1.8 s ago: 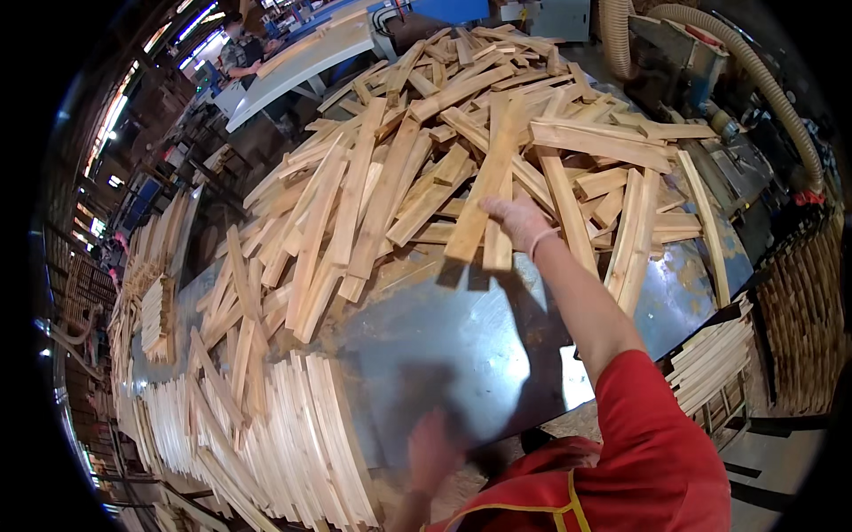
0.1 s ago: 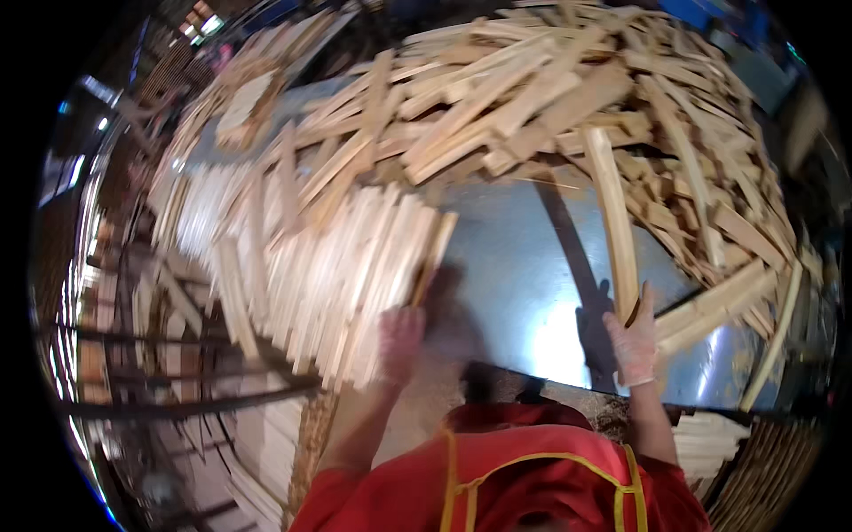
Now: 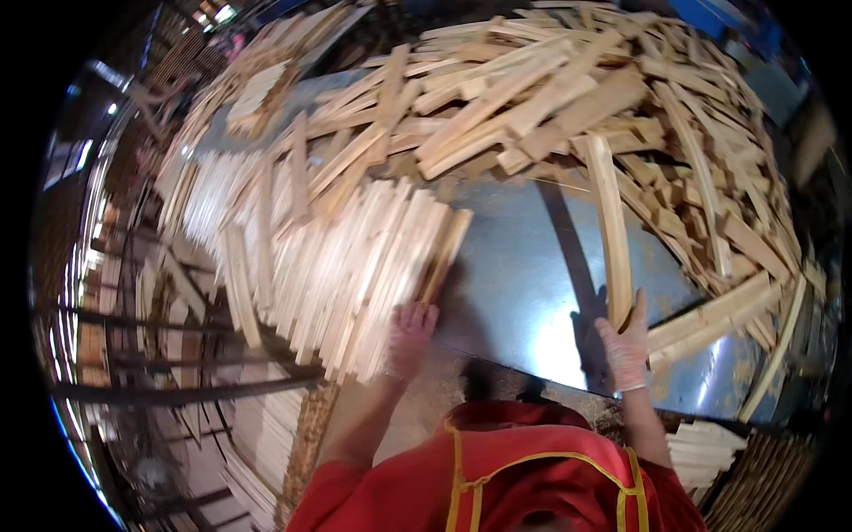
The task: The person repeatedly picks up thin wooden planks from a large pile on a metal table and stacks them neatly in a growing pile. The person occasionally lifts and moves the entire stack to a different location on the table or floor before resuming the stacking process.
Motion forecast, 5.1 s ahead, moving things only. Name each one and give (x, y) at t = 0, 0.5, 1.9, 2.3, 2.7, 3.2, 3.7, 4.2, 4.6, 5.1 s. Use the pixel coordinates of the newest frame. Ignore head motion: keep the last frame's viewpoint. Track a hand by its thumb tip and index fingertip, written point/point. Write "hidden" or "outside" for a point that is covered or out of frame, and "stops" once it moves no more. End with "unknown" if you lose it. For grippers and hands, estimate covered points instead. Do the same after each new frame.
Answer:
tan wooden plank: (445, 259) (419, 292) hidden hidden hidden hidden hidden hidden hidden hidden
pale wooden plank: (611, 233) (512, 291) (405, 293) hidden hidden hidden hidden hidden hidden hidden
pair of wooden planks: (710, 319) (710, 319) (699, 319) (612, 321) (456, 298) (438, 294) hidden hidden hidden hidden
orange-brown wooden plank: hidden hidden (339, 291) (339, 291) (339, 291) (351, 283) (312, 222) outside hidden hidden
long narrow wooden plank: hidden hidden hidden hidden hidden hidden (705, 175) (702, 175) (609, 300) (437, 296)
left hand: (422, 333)/(427, 305) (495, 356)/(494, 324) (480, 362)/(481, 327) (499, 370)/(491, 330) (432, 386)/(423, 368) (303, 361)/(307, 354) (288, 342)/(288, 331) (567, 149)/(570, 138) (583, 318)/(587, 306) (423, 331)/(414, 307)
right hand: (603, 316)/(639, 285) (496, 338)/(521, 316) (714, 325)/(705, 317) (620, 315)/(626, 307) (438, 335)/(466, 305) (481, 351)/(485, 334) (545, 348)/(553, 330) (725, 261)/(718, 256) (542, 382)/(535, 364) (564, 359)/(564, 339)

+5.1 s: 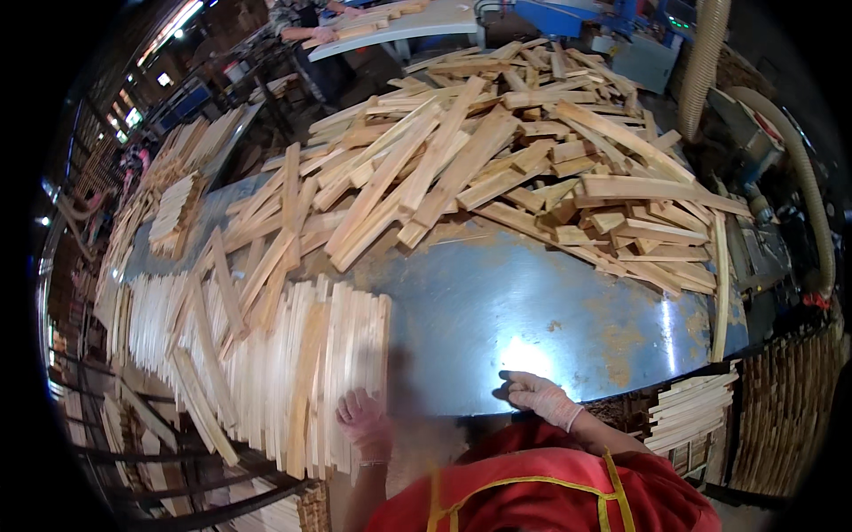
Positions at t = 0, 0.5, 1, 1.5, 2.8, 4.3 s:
yellowish wooden plank: (666, 193) (602, 215) (548, 257) (399, 353) hidden hidden
wide brown wooden plank: (463, 169) (468, 159) (466, 258) (391, 359) hidden hidden
tan wooden plank: hidden hidden hidden hidden (545, 317) (429, 358)
golden wooden plank: hidden hidden hidden hidden (628, 237) (567, 323)
left hand: (379, 407)/(363, 388) (441, 242)/(424, 202) (460, 365)/(451, 342) (433, 441)/(399, 417) (537, 360)/(534, 349) (546, 364)/(527, 326)
right hand: (513, 390)/(508, 374) (587, 227)/(580, 231) (526, 292)/(525, 287) (414, 401)/(422, 381) (643, 290)/(646, 285) (568, 252)/(550, 216)

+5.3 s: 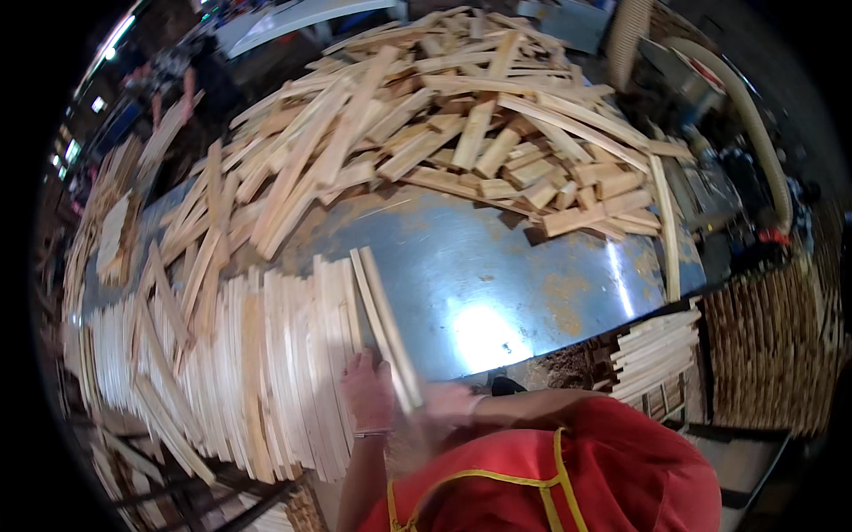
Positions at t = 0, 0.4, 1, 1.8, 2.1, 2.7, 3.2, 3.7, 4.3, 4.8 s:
golden wooden plank: (373, 332) (353, 333) hidden hidden hidden hidden hidden hidden hidden hidden
long pale wooden plank: (391, 327) (369, 338) hidden hidden hidden hidden hidden hidden hidden hidden
light brown wooden plank: (599, 213) (605, 211) (544, 287) (379, 331) (379, 338) hidden hidden hidden hidden hidden
long cream wooden plank: (667, 226) (667, 226) (661, 207) (393, 326) (391, 336) hidden hidden hidden hidden hidden
yellowish wooden plank: hidden hidden hidden hidden (461, 116) (433, 232) (478, 357) (395, 338) (402, 351) hidden
brown wooden plank: hidden hidden hidden hidden hidden (470, 294) (546, 356) (490, 394) (499, 388) (506, 383)
long tan wooden plank: hidden hidden hidden hidden hidden (568, 203) (568, 203) (568, 203) (440, 307) (398, 313)
left hand: (385, 365)/(373, 356) (401, 360)/(377, 326) (492, 362)/(475, 324) (418, 400)/(391, 382) (405, 389)/(382, 372) (396, 392)/(383, 377) (432, 415)/(406, 390) (416, 371)/(390, 348) (467, 342)/(452, 339) (435, 387)/(417, 368)
right hand: (420, 417)/(420, 398) (551, 242)/(546, 239) (657, 254)/(674, 245) (413, 394)/(407, 365) (464, 234)/(459, 210) (508, 204)/(499, 175) (518, 316)/(498, 287) (566, 315)/(587, 293) (498, 350)/(483, 324) (538, 410)/(528, 392)

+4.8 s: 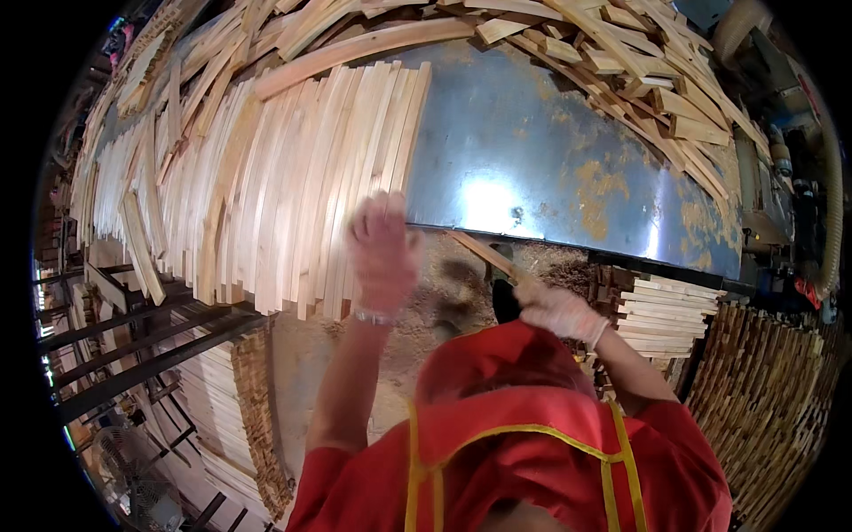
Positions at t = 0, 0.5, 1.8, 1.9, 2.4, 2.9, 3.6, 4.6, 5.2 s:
brown wooden plank: (499, 262) (472, 271) hidden hidden hidden hidden hidden hidden hidden
long tan wooden plank: (407, 153) (377, 217) hidden hidden hidden hidden hidden hidden hidden
pale wooden plank: hidden hidden (429, 33) (425, 42) outside (446, 193) (425, 140) hidden hidden
pinkish wooden plank: (366, 47) (366, 47) (366, 47) (366, 47) (366, 47) (366, 47) (330, 65) (466, 136) (434, 137)
left hand: (415, 233)/(399, 199) (413, 387)/(404, 370) (418, 227)/(403, 196) (412, 230)/(405, 200) (413, 224)/(407, 194) (328, 288)/(296, 284) (422, 235)/(415, 207) (365, 327)/(331, 306) (432, 245)/(416, 206)
right hand: (524, 312)/(520, 288) (496, 307)/(507, 298) (461, 62)/(450, 28) (462, 50)/(442, 15) outside (441, 177)/(458, 173) (400, 59)/(391, 35) (534, 128)/(526, 131) (517, 21)/outside

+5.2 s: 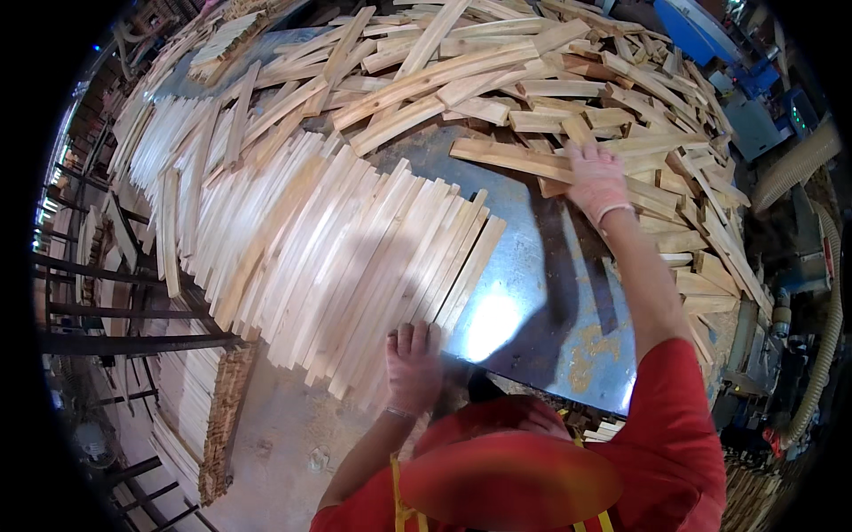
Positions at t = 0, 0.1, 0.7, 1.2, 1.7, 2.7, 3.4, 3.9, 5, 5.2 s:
stack of aligned wooden planks: (399, 279) (399, 279) (399, 279) (399, 279) (399, 279) (399, 279) (463, 314) (500, 173) (417, 285) (409, 293)
golden wooden plank: (559, 170) (534, 166) (491, 313) (457, 299) hidden hidden hidden hidden hidden hidden
dark yellow wooden plank: hidden (589, 181) (589, 181) (539, 253) (484, 279) hidden hidden hidden hidden hidden
long cream wooden plank: hidden hidden hidden (575, 183) (575, 183) (440, 348) (519, 289) hidden hidden hidden
orange-tinted wooden plank: hidden hidden hidden (289, 338) (285, 299) stops
pale wooden plank: hidden hidden hidden hidden hidden hidden (620, 233) (620, 233) (620, 233) (571, 292)
left hand: (437, 361)/(433, 327) (431, 364)/(425, 332) (426, 393)/(419, 355) (312, 321)/(305, 310) (462, 371)/(449, 335) (307, 378)/(285, 373) (423, 300)/(386, 283) (458, 214)/(397, 149) (374, 358)/(373, 328) (351, 392)/(333, 363)
right hand: (571, 177)/(576, 147) (568, 185)/(573, 153) (480, 365)/(485, 336) (543, 261)/(572, 227) (516, 244)/(519, 247) (477, 314)/(485, 301) (499, 275)/(522, 260) (580, 197)/(588, 182) (480, 321)/(493, 295) (550, 304)/(574, 269)

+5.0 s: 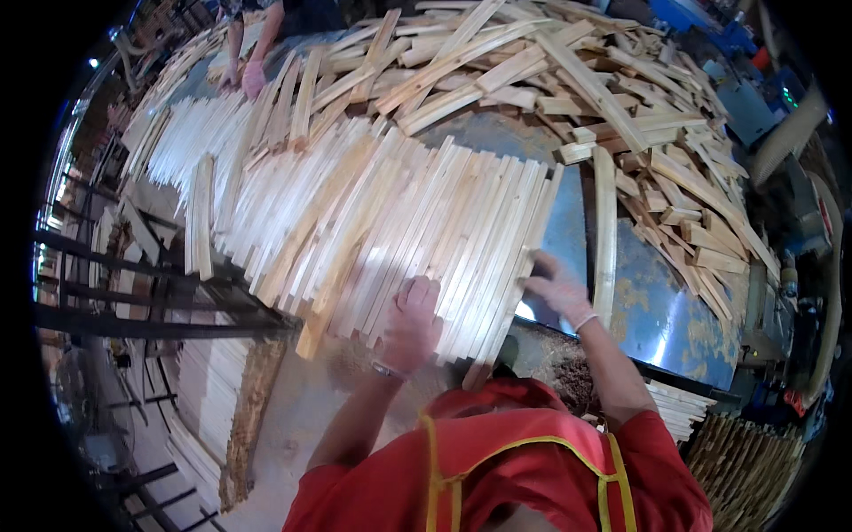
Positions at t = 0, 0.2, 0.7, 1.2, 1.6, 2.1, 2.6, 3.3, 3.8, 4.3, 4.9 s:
stack of aligned wooden planks: (466, 253) (459, 260) (459, 260) (459, 260) (459, 260) (459, 260) (487, 265) (488, 275) (498, 230) (494, 258) (493, 258)
orange-tinted wooden plank: (346, 253) (346, 253) (338, 261) (298, 227) (298, 227) (298, 227) (298, 227) (298, 227) (298, 227) (304, 215) (301, 229)
pale wooden plank: (604, 237) (605, 256) (539, 288) (538, 267) hidden hidden hidden hidden hidden hidden hidden
golden wooden plank: hidden hidden (633, 191) (620, 200) (580, 281) (531, 281) hidden hidden hidden hidden hidden
thin whitish wooden plank: hidden hidden hidden hidden hidden (623, 149) (623, 149) (601, 208) (558, 260) hidden hidden
left hand: (435, 312)/(436, 280) (406, 353)/(389, 322) (326, 338)/(297, 311) (488, 322)/(478, 287) (456, 358)/(437, 324) (323, 330)/(323, 333) (381, 343)/(365, 336) (418, 282)/(398, 266) (490, 265)/(489, 236) (306, 229)/(289, 221) (440, 248)/(415, 233)
right hand: (531, 278)/(540, 257) (590, 265)/(610, 232) (525, 309)/(540, 289) (605, 227)/(622, 223) (569, 317)/(583, 294) (548, 296)/(554, 285) (571, 253)/(582, 245) (610, 277)/(615, 251) (591, 304)/(582, 273) (585, 276)/(600, 259) (559, 245)/(569, 242)

